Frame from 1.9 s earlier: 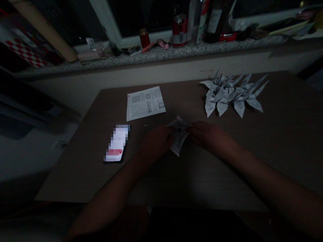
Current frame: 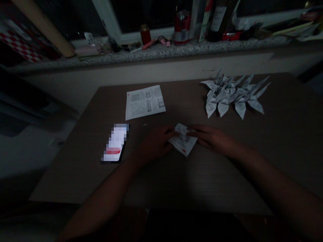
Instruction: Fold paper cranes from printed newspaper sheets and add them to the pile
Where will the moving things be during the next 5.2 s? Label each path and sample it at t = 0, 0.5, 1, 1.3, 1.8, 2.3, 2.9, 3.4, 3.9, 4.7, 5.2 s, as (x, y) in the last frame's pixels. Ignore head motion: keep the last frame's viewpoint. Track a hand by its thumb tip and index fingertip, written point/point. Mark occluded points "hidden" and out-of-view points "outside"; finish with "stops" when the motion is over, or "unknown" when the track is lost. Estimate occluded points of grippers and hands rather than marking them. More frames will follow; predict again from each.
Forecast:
partly folded newspaper origami: (183, 140) (185, 139) (193, 135) (194, 135) (193, 135) (192, 132) (194, 132) (194, 133) (194, 132) (191, 134) (187, 137)
left hand: (170, 143)/(180, 134) (178, 145)/(182, 136) (183, 152)/(188, 140) (184, 153)/(187, 140) (183, 152)/(186, 140) (185, 154)/(186, 140) (185, 152)/(188, 139) (191, 162)/(195, 146) (195, 164)/(200, 149) (186, 150)/(187, 136) (182, 147)/(180, 138)
right hand: (197, 139)/(186, 136) (192, 141)/(186, 134) (193, 140)/(185, 129) (188, 142)/(181, 127) (188, 143)/(186, 122) (188, 140)/(182, 124) (192, 152)/(187, 130) (197, 148)/(190, 131) (198, 147)/(190, 130) (202, 148)/(192, 140) (203, 148)/(195, 143)

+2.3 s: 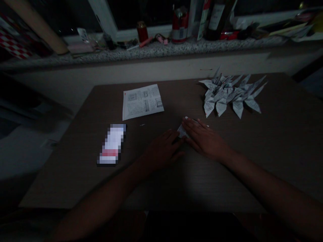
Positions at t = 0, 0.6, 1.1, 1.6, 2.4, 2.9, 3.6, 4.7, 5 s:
partly folded newspaper origami: (191, 132) (192, 132) (193, 133) (192, 132) (190, 134) (186, 137) (188, 142) stops
left hand: (184, 154)/(185, 140) (184, 152)/(186, 139) (190, 162)/(193, 146) (194, 164)/(199, 149) (185, 151)/(186, 137) (181, 147)/(179, 138) (177, 145)/(185, 138) (183, 157)/(189, 152) (183, 162)/(190, 157)
right hand: (187, 140)/(181, 124) (191, 152)/(186, 131) (196, 148)/(189, 132) (197, 147)/(189, 130) (201, 149)/(191, 140) (201, 148)/(194, 143) (205, 139)/(197, 134) (192, 134)/(191, 134) (191, 134)/(191, 134)

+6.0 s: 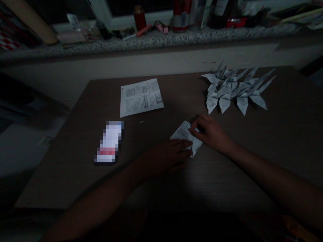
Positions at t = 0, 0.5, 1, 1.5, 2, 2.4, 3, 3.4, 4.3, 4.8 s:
left hand: (185, 167)/(192, 156) (186, 166)/(195, 151) (188, 166)/(193, 152) (187, 166)/(194, 151) (186, 166)/(195, 152) (187, 167)/(194, 152) (185, 167)/(193, 155) (184, 167)/(193, 155) (185, 167)/(194, 153) (185, 175)/(194, 160)
right hand: (191, 129)/(194, 130) (191, 129)/(194, 130) (191, 129)/(195, 130) (192, 130)/(194, 130) (196, 143)/(188, 134) stops

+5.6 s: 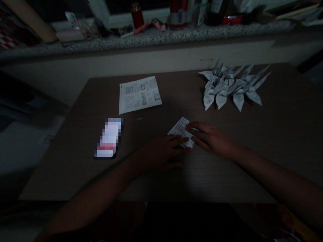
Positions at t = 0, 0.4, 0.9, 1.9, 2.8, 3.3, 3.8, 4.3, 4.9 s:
left hand: (183, 167)/(191, 152) (186, 168)/(192, 146) (184, 163)/(190, 143) (184, 165)/(190, 147) (184, 168)/(191, 152) (183, 162)/(188, 143) (182, 153)/(187, 139) (182, 152)/(186, 142) (167, 137)/(175, 131)
right hand: (194, 139)/(185, 130) (193, 139)/(186, 130) (193, 139)/(185, 131) (193, 139)/(193, 139) (196, 123)/(196, 125) (193, 129)/(194, 130) (190, 151)/(191, 151) (193, 137)/(187, 130) (192, 144)/(185, 131)

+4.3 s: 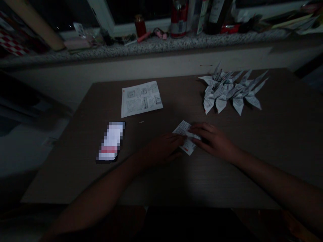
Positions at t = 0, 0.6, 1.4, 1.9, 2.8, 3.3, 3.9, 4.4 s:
left hand: (183, 156)/(187, 146) (168, 141)/(176, 134) (176, 139)/(176, 138) (179, 134)/(177, 135) (179, 133)/(177, 133) (180, 139)/(180, 136) (182, 149)/(186, 137) (183, 154)/(188, 141)
right hand: (194, 140)/(188, 133) (193, 147)/(186, 134) (191, 150)/(182, 139) (191, 151)/(185, 148) (189, 157)/(184, 149) (191, 151)/(186, 145) (192, 144)/(186, 134) (193, 144)/(185, 136)

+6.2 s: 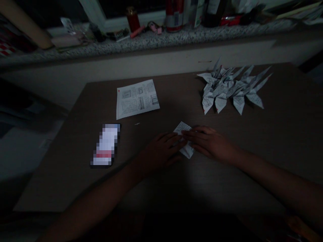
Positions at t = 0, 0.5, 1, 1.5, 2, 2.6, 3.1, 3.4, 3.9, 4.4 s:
left hand: (181, 158)/(187, 142) (180, 167)/(189, 151) (180, 171)/(191, 157) (180, 171)/(190, 154) (182, 176)/(190, 157) (183, 177)/(191, 158) (184, 178)/(190, 160) (184, 178)/(192, 159) (182, 177)/(191, 160) (180, 173)/(188, 154)
right hand: (193, 145)/(182, 138) (192, 144)/(181, 137) (192, 144)/(181, 137) (190, 144)/(182, 136) (191, 145)/(182, 136) (190, 147)/(182, 136) (190, 148)/(181, 136) (189, 150)/(182, 139) (190, 151)/(180, 140) (188, 154)/(181, 138)

